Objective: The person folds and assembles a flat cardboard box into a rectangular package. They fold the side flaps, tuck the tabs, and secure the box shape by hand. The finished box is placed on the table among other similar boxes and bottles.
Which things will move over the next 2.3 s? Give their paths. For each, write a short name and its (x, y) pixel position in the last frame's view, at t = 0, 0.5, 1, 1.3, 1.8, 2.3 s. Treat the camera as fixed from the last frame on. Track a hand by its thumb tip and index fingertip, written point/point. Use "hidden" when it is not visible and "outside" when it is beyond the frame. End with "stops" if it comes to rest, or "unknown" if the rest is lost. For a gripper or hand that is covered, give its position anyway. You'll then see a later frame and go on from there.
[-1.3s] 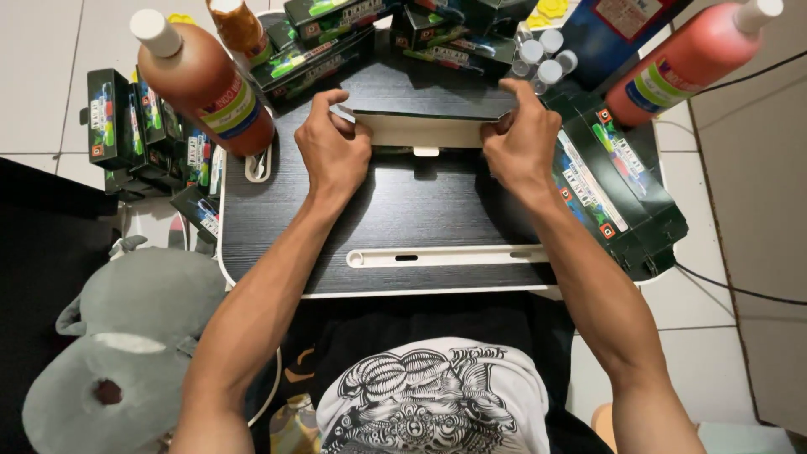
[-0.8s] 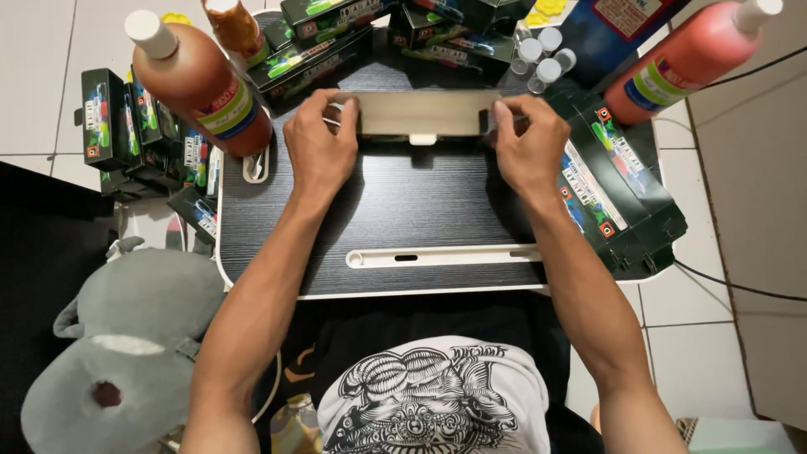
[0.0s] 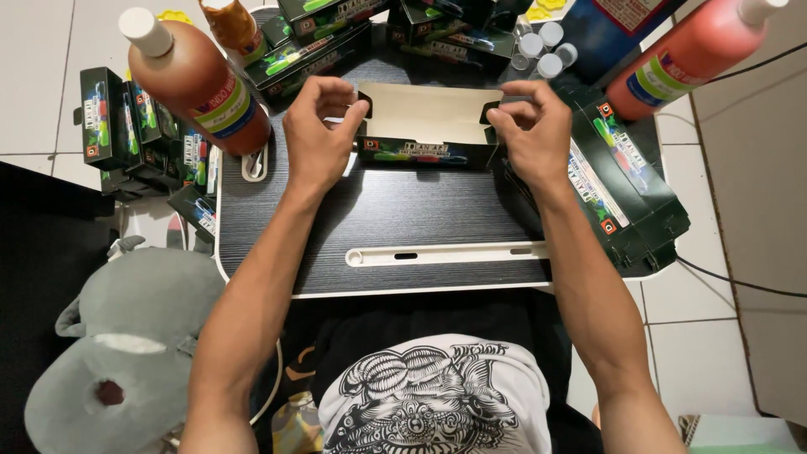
left hand: (364, 102)/(352, 92) (365, 103)/(361, 88) (363, 124)/(368, 109) (381, 119)/(372, 106) (383, 129)/(373, 120) (382, 138)/(374, 129)
right hand: (489, 111)/(502, 92) (489, 101)/(495, 103) (480, 124)/(487, 107) (472, 133)/(482, 108) (477, 128)/(479, 113) (481, 132)/(482, 121)

